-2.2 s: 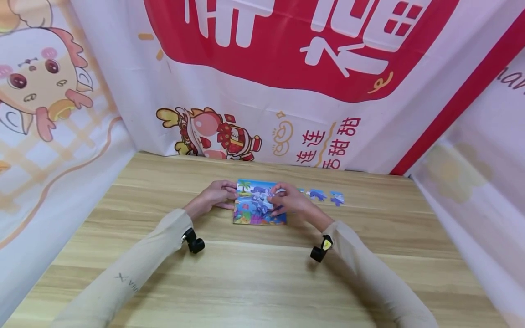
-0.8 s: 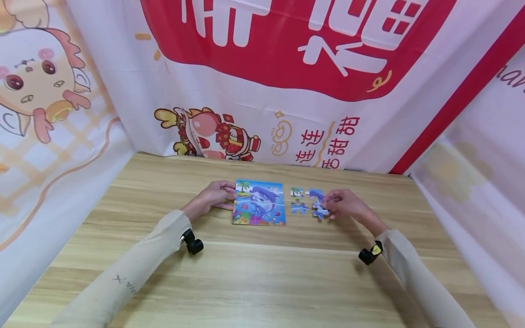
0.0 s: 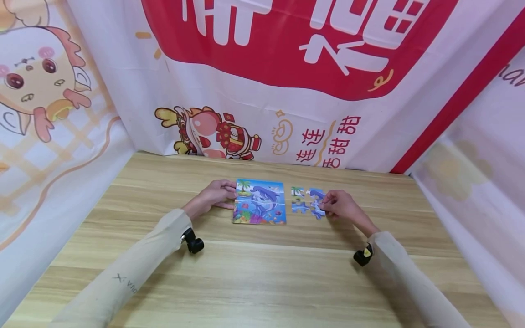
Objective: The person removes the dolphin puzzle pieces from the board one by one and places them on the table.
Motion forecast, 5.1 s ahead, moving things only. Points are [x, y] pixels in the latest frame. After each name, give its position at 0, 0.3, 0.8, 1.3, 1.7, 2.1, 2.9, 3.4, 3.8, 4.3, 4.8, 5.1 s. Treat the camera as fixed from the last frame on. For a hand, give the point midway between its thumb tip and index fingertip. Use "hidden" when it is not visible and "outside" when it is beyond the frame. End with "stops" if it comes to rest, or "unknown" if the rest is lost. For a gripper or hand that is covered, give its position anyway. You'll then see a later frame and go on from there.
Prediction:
blue edge puzzle piece: [279, 201] [279, 201] [279, 201] [279, 201] [277, 201] [275, 201] [274, 201] [273, 200] [275, 199] [275, 198] [285, 192] [298, 192]
right hand: [318, 205] [318, 205] [313, 201] [285, 201] [269, 202] [265, 201] [263, 202] [263, 201] [268, 200] [269, 200] [278, 193] [292, 191]

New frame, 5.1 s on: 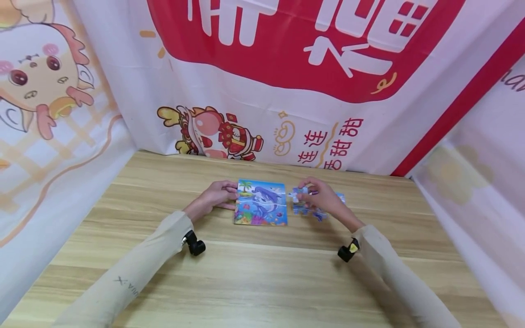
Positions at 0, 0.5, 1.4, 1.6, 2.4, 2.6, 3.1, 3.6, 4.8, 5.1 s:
blue edge puzzle piece: [300, 193] [322, 198] [340, 210] [339, 210] stops
right hand: [294, 192] [318, 196] [341, 208] [339, 210] [340, 211] [340, 211] [337, 207] [325, 201] [245, 209] [245, 212]

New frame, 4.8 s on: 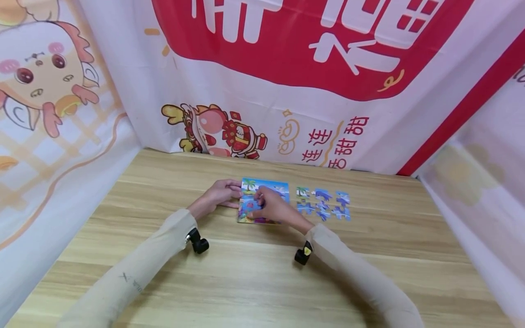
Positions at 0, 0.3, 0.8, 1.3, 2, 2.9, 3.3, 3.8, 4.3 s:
green coral corner puzzle piece: [246, 214] [246, 214] [247, 211] [251, 209] [263, 209] [304, 218] [306, 223] stops
right hand: [248, 207] [249, 210] [248, 209] [249, 207] [259, 204] [299, 215] [304, 219] stops

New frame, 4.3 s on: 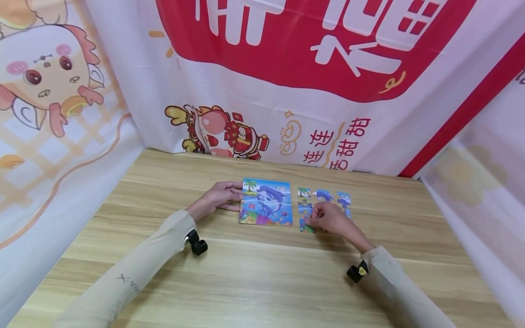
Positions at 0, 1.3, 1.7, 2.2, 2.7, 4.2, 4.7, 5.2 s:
pink coral puzzle piece: [265, 219] [265, 219] [263, 219] [263, 218] [264, 216] [309, 224] [325, 229] [326, 229]
right hand: [306, 220] [265, 207] [260, 215] [259, 214] [261, 213] [309, 219] [325, 224] [329, 226]

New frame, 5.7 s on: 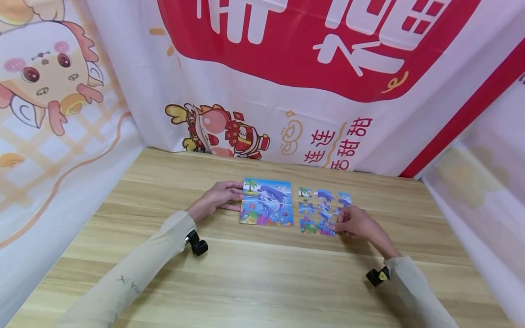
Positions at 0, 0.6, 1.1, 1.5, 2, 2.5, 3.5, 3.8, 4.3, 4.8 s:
blue corner puzzle piece: [285, 217] [285, 217] [285, 217] [285, 217] [284, 217] [281, 215] [311, 210] [328, 216] [347, 227] [351, 231]
right hand: [331, 226] [328, 220] [307, 205] [288, 204] [278, 213] [280, 213] [311, 206] [327, 211] [346, 221] [348, 225]

